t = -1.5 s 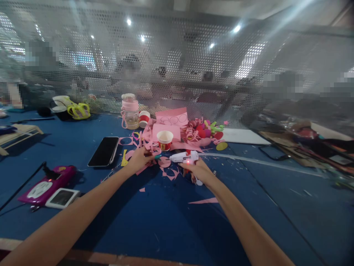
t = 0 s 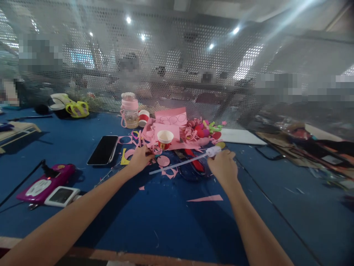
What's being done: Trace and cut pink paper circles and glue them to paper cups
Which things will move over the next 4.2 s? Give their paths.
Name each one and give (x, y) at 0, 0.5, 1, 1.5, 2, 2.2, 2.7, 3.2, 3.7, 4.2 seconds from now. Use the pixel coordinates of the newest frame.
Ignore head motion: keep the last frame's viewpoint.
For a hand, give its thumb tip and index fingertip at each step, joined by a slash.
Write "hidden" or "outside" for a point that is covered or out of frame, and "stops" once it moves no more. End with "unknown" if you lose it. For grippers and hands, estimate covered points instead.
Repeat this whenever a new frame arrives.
white hot glue gun: (214, 152) (208, 156) (212, 160) stops
pink paper strip craft with round base: (149, 138) (155, 140) (165, 143) (186, 142) (190, 141) (190, 142) (186, 144) (174, 151) stops
left hand: (153, 155)/(153, 155) (158, 158)/(157, 155) (161, 160)/(161, 150) (155, 153)/(156, 147) (158, 156)/(159, 152) (155, 154)/(157, 150) (158, 158)/(158, 158) stops
right hand: (212, 156)/(222, 151) (193, 151)/(196, 143) (163, 143)/(166, 144) (185, 140)/(185, 140) (189, 141)/(187, 141) (189, 142)/(189, 141) (186, 144)/(186, 143) (175, 150)/(178, 150) (172, 153)/(175, 151) (170, 155)/(174, 152)

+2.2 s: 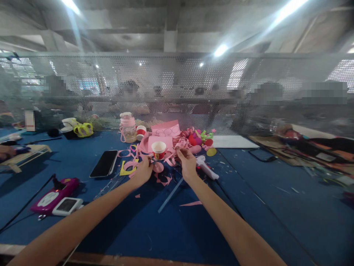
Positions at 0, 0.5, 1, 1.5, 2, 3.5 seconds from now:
pink paper strip craft with round base: (178, 149) (175, 152) (164, 158) stops
left hand: (150, 164)/(152, 160) (153, 167)/(152, 168) (154, 168)/(152, 170) (153, 168)/(152, 170) (154, 167)/(152, 168) (150, 167)/(150, 164)
right hand: (177, 149)/(178, 149) (174, 151)/(175, 151) (164, 157)/(167, 157) (161, 160)/(164, 158) (160, 162)/(164, 159) (162, 159)/(165, 159)

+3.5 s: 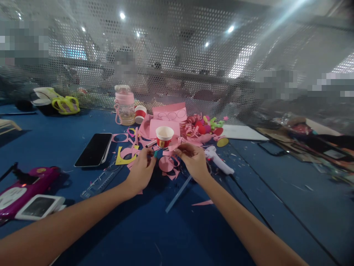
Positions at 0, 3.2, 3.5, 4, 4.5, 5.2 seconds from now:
left hand: (155, 157)/(154, 153) (166, 192)/(171, 175) (169, 189)/(174, 171) (172, 192)/(175, 173) unknown

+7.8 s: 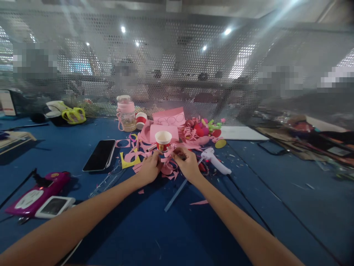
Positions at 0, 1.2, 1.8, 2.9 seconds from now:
small pink paper circle: (167, 168) hidden (165, 152) (163, 152)
pink paper strip craft with round base: (171, 154) (181, 145) stops
left hand: (160, 162)/(163, 156) (151, 151)/(159, 147) (148, 150)/(159, 148) (150, 152)/(160, 147)
right hand: (171, 152)/(171, 153) (187, 141)/(190, 142) (183, 142)/(181, 140) (181, 143)/(180, 143)

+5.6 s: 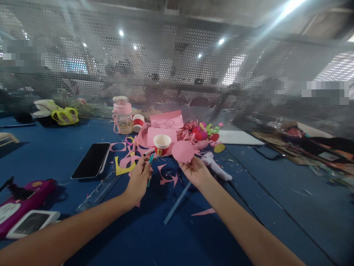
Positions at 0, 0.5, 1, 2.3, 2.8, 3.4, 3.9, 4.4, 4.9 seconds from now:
small pink paper circle: hidden hidden hidden (160, 160) (160, 159) (165, 153) (167, 153) (167, 153) (161, 159)
pink paper strip craft with round base: hidden hidden (180, 150) (181, 156) (181, 156) (186, 152) (189, 150) (190, 149) (182, 154)
left hand: (154, 159)/(153, 161) (153, 163)/(149, 155) (158, 170)/(152, 147) (161, 166)/(161, 157) (162, 163)/(162, 156) (157, 180)/(161, 155) (160, 191)/(169, 165) (158, 189)/(170, 171) (162, 171)/(161, 153)

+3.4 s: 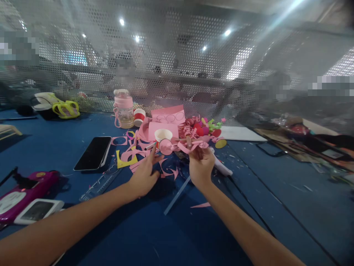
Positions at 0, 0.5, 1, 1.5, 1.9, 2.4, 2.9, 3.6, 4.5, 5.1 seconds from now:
small pink paper circle: (166, 147) (168, 147) (168, 147) (162, 153) (160, 155) (159, 157) (160, 156) (161, 158) (163, 157) (166, 153)
pink paper strip craft with round base: (188, 146) (191, 144) (192, 143) (184, 149) (181, 150) (180, 151) (180, 152) (181, 149) (183, 149) (184, 144)
left hand: (158, 173)/(163, 150) (160, 184)/(170, 159) (158, 182)/(171, 166) (164, 165)/(162, 147) (161, 164)/(164, 152) (159, 153)/(162, 158) (159, 153)/(160, 159) (153, 149)/(161, 154) (151, 148)/(162, 146) (158, 153)/(155, 150)
right hand: (185, 145)/(189, 146) (188, 144)/(191, 143) (188, 144)/(193, 140) (182, 148)/(185, 147) (181, 149)/(183, 148) (180, 150)/(181, 152) (179, 151)/(179, 152) (180, 148)/(180, 151) (181, 147)/(181, 150) (190, 141)/(191, 142)

